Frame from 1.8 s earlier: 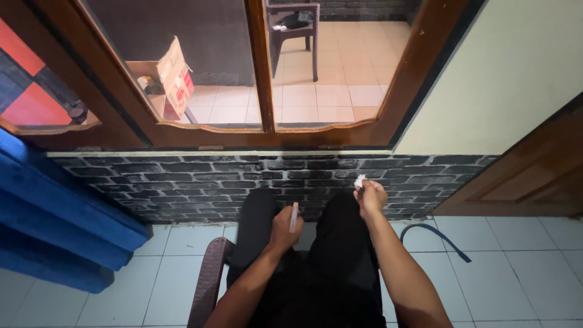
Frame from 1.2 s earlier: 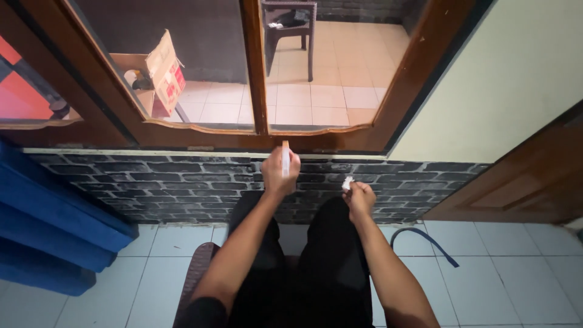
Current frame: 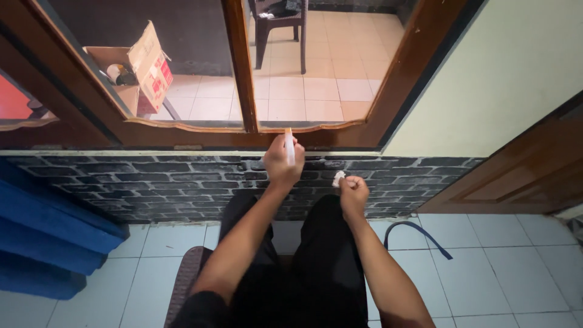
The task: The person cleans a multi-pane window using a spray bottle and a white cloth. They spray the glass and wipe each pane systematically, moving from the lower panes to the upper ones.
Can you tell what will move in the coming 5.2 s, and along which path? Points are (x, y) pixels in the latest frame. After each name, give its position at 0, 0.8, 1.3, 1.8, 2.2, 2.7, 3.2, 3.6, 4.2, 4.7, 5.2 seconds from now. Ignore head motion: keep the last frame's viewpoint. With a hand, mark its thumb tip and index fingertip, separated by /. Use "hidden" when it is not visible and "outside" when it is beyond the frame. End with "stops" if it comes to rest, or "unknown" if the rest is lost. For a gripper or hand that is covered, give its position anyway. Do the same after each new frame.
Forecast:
clear spray bottle with orange nozzle: (290, 149) (284, 142) (246, 172) (243, 174) (249, 175) (247, 173) (250, 174) (255, 174) stops
small crumpled white cloth: (339, 178) (364, 100) (339, 90) (334, 91) (300, 96) (365, 102) (259, 115) (358, 114) (296, 124) (305, 121) (359, 117)
left hand: (299, 141)/(296, 144) (295, 132)/(293, 134) (254, 168)/(253, 168) (252, 171)/(251, 171) (255, 171)/(255, 170) (255, 172)/(254, 170) (257, 172)/(256, 170) (262, 174)/(260, 173) (258, 172)/(258, 170) (260, 173)/(259, 172) (262, 174)/(260, 172)
right hand: (342, 179)/(346, 179) (366, 103)/(370, 98) (340, 94)/(342, 90) (337, 93)/(333, 94) (300, 103)/(298, 114) (363, 108)/(365, 105) (260, 118)/(258, 115) (358, 117)/(360, 117) (297, 128)/(294, 129) (306, 120)/(302, 125) (363, 122)/(367, 121)

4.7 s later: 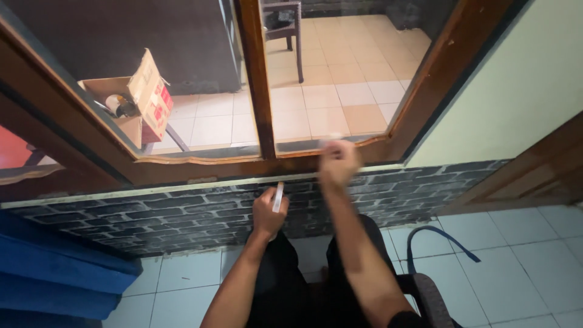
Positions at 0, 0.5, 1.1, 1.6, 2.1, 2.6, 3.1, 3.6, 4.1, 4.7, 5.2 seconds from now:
clear spray bottle with orange nozzle: (277, 200) (278, 199) (277, 201) (276, 200) (273, 200) (276, 202) (286, 205) (289, 210) (284, 176) (292, 44) (282, 37)
small crumpled white cloth: (331, 142) (387, 132) (298, 147) (346, 128) (400, 109) (294, 123) (363, 209) (376, 223) (335, 163) (383, 93) (348, 77)
left hand: (284, 199)/(282, 198) (286, 200)/(283, 198) (285, 199)/(282, 198) (285, 200)/(281, 198) (284, 198)/(280, 195) (286, 201)/(282, 198) (297, 206)/(293, 201) (305, 210)/(298, 213) (308, 167)/(308, 173) (339, 24)/(332, 42) (326, 18)/(324, 27)
right hand: (332, 141)/(328, 146) (391, 137)/(396, 135) (300, 150)/(296, 155) (340, 132)/(344, 135) (407, 121)/(410, 118) (295, 122)/(301, 124) (364, 212)/(369, 211) (382, 222)/(375, 217) (341, 163)/(339, 162) (401, 84)/(396, 92) (358, 72)/(361, 70)

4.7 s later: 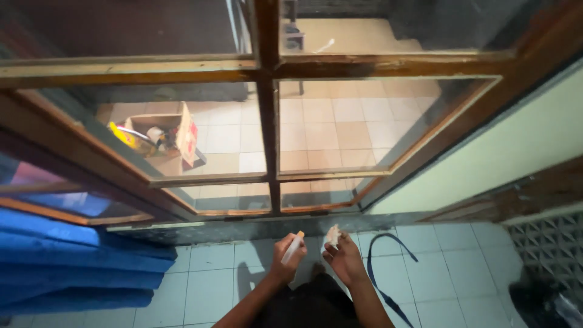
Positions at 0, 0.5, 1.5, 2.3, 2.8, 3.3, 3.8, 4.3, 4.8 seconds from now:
clear spray bottle with orange nozzle: (291, 250) (288, 252) (263, 249) (311, 256) (351, 304) (312, 261) (322, 237) (372, 246) (356, 253)
small crumpled white cloth: (332, 236) (319, 228) (303, 219) (349, 242) (340, 253) (316, 231) (320, 212) (301, 232) (307, 241)
left hand: (306, 247)/(303, 250) (301, 248)/(301, 249) (274, 246)/(275, 246) (326, 257)/(325, 258) (370, 300)/(341, 255) (327, 257)/(332, 248) (333, 233)/(332, 227) (306, 237)/(285, 250) (311, 250)/(287, 252)
right hand: (339, 237)/(339, 235) (323, 228)/(326, 225) (307, 218)/(311, 217) (357, 243)/(358, 244) (347, 256)/(349, 252) (315, 238)/(322, 232) (309, 257)/(326, 224) (352, 245)/(359, 235) (329, 260)/(335, 242)

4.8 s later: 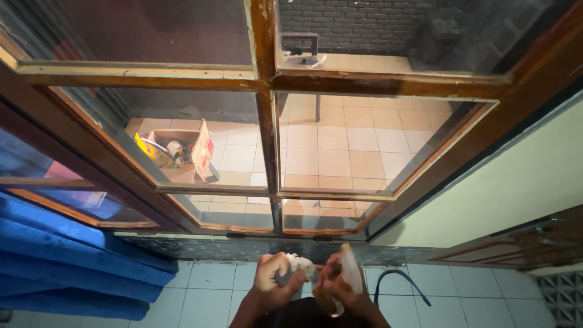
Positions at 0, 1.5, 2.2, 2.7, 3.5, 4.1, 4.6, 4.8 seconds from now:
clear spray bottle with orange nozzle: (349, 273) (343, 276) (377, 238) (397, 262) (406, 291) (400, 276) (391, 258) (368, 226)
small crumpled white cloth: (299, 265) (294, 256) (301, 202) (323, 143) (304, 157) (289, 182) (313, 187) (319, 192)
left hand: (303, 274)/(281, 278) (288, 252)/(297, 250) (300, 204)/(300, 203) (325, 146)/(317, 140) (307, 155)/(298, 151) (289, 184)/(284, 178) (316, 190)/(305, 183) (321, 190)/(312, 186)
right hand: (323, 283)/(327, 264) (327, 269)/(328, 262) (353, 224)/(358, 219) (378, 263)/(377, 258) (386, 283)/(385, 277) (384, 262)/(376, 259) (370, 250)/(367, 245) (343, 223)/(344, 219)

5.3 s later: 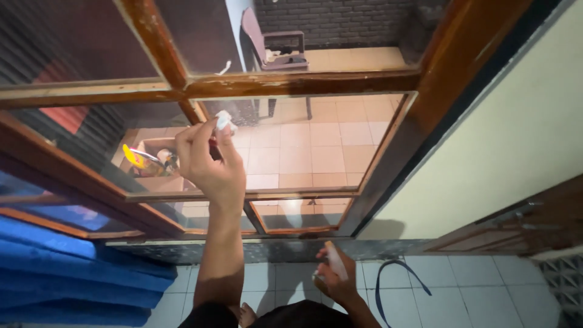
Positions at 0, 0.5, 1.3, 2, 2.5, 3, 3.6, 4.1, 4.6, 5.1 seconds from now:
clear spray bottle with orange nozzle: (334, 263) (386, 270) (350, 259) (355, 268) (355, 271) (348, 268) (360, 275) (344, 268) (357, 275) (356, 272)
small crumpled white cloth: (224, 121) (407, 102) (206, 109) (367, 97) (288, 108) (255, 111) (355, 118) (213, 128) (389, 126) (226, 119)
left hand: (222, 125)/(218, 118) (402, 109)/(407, 103) (206, 118)/(202, 108) (363, 98)/(364, 110) (281, 115)/(289, 109) (252, 123)/(254, 119) (341, 122)/(348, 119) (211, 136)/(213, 134) (378, 129)/(387, 128) (220, 128)/(226, 126)
right hand: (322, 264)/(320, 256) (364, 279)/(370, 278) (329, 269)/(335, 249) (335, 276)/(340, 274) (339, 269)/(341, 265) (336, 266)/(335, 256) (345, 280)/(344, 271) (330, 278)/(330, 271) (344, 272)/(344, 271) (344, 273)/(343, 269)

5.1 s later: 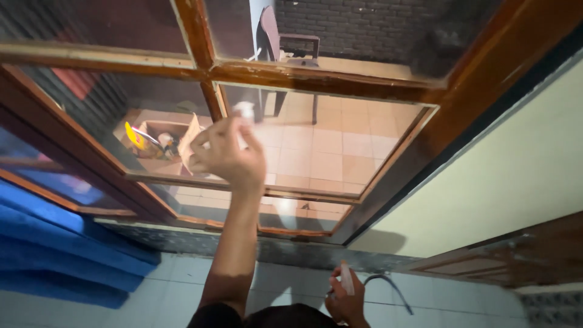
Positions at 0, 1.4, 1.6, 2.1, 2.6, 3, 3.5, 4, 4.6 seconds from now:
clear spray bottle with orange nozzle: (346, 282) (337, 275) (337, 276) (349, 284) (336, 273) (331, 273) (351, 284) (357, 291) (349, 289)
small crumpled white cloth: (243, 111) (226, 100) (282, 99) (419, 116) (297, 106) (226, 99) (284, 106) (338, 113) (394, 118)
left hand: (237, 119)/(242, 118) (220, 110)/(224, 104) (280, 111)/(284, 104) (417, 121)/(415, 120) (290, 114)/(290, 107) (214, 103)/(220, 100) (284, 116)/(282, 108) (333, 129)/(339, 116) (390, 120)/(393, 113)
right hand: (334, 281)/(334, 277) (325, 270)/(325, 268) (324, 272)/(325, 270) (333, 281)/(335, 283) (322, 270)/(325, 272) (317, 267)/(318, 267) (337, 278)/(336, 279) (343, 285)/(345, 289) (336, 283)/(334, 285)

